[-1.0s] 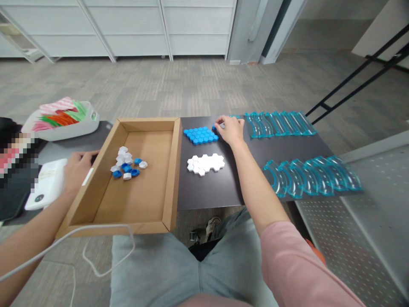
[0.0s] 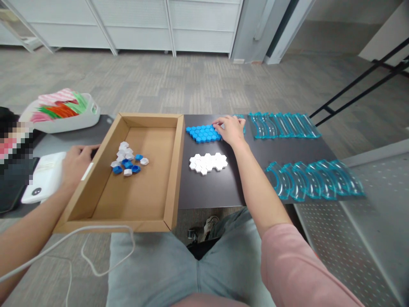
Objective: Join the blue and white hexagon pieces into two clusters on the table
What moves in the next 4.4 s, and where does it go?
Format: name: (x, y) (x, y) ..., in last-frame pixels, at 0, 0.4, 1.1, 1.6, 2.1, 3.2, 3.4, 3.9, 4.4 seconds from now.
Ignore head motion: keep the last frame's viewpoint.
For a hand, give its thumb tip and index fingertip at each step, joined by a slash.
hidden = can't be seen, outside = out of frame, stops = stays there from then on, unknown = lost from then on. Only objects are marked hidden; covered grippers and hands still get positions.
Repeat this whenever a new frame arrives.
right hand: (212, 122)/(211, 125) (214, 124)/(212, 125) (215, 121)/(212, 122) (205, 129)/(197, 128) (199, 131)/(194, 129) (192, 133)/(190, 130) (193, 133)/(190, 127) (192, 134)/(190, 129) (206, 127)/(203, 124)

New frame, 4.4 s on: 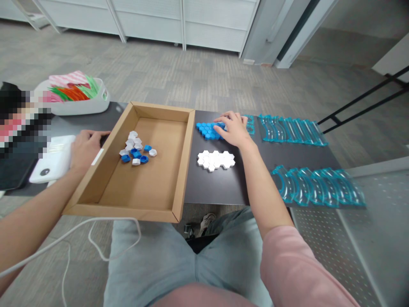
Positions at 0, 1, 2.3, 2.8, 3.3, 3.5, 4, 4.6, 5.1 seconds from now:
blue hexagon piece: (148, 148) (148, 148) (154, 146) (233, 110) (229, 125) (228, 127) stops
left hand: (106, 140)/(106, 133) (106, 142)/(104, 133) (115, 142)/(115, 132) (111, 143)/(111, 132) (106, 142)/(107, 133) stops
right hand: (215, 125)/(212, 122) (224, 128)/(217, 126) (158, 150)/(148, 151) (230, 113)/(229, 107) (228, 125)/(228, 125) (229, 122)/(229, 123) (228, 126)/(228, 128) stops

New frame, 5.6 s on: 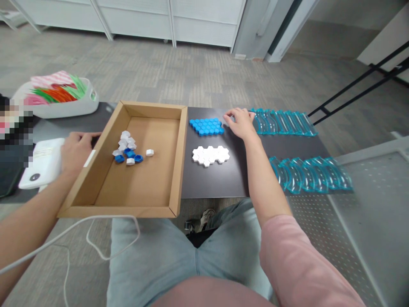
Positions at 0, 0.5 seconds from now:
right hand: (224, 116)/(224, 119) (171, 137)/(170, 136)

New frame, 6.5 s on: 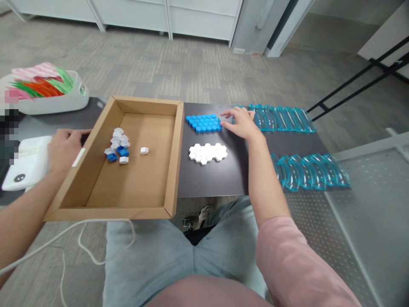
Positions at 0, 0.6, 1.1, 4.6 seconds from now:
blue hexagon piece: (222, 119) (218, 118) (214, 117) (214, 116)
blue hexagon piece: (124, 153) (124, 153) (124, 153) (223, 127)
right hand: (220, 122)/(220, 118) (216, 124)/(215, 118) (216, 118)/(212, 117) (222, 130)/(227, 129)

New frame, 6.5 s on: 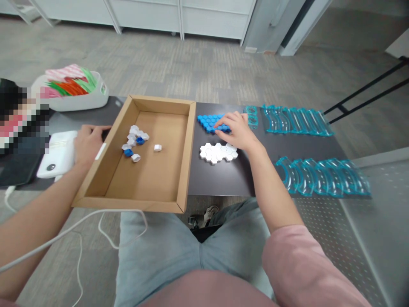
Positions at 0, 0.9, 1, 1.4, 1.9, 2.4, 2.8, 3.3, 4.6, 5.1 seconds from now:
blue hexagon piece: (128, 153) (129, 151) (128, 152) (175, 108) (215, 104) (211, 112) (209, 111) (221, 96) (229, 116) (229, 116)
right hand: (217, 131)/(214, 129) (136, 148)/(131, 150) (134, 149)/(130, 151) (176, 115)/(172, 110) (213, 108)/(213, 106) (211, 110)/(209, 110) (207, 111)/(206, 109) (219, 94)/(215, 97) (228, 116)/(228, 116) (224, 118)/(227, 115)

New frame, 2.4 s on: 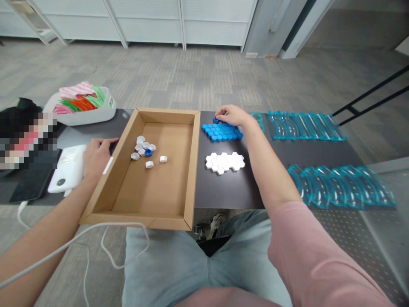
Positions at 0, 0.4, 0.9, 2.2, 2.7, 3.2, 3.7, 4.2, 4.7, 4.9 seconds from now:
blue hexagon piece: (216, 120) (214, 119) (226, 104) (234, 124) stops
blue hexagon piece: (148, 153) (148, 153) (148, 153) (148, 153) (148, 153) (148, 153) (148, 153) (151, 153) (153, 156) (158, 155)
right hand: (216, 118)/(214, 118) (212, 119)/(210, 117) (223, 103)/(220, 105) (233, 123)/(233, 123) (229, 125)/(232, 123) (229, 123)/(233, 120) (180, 128)/(179, 127) (153, 153)/(148, 153) (153, 158)/(151, 159) (155, 159)/(155, 158)

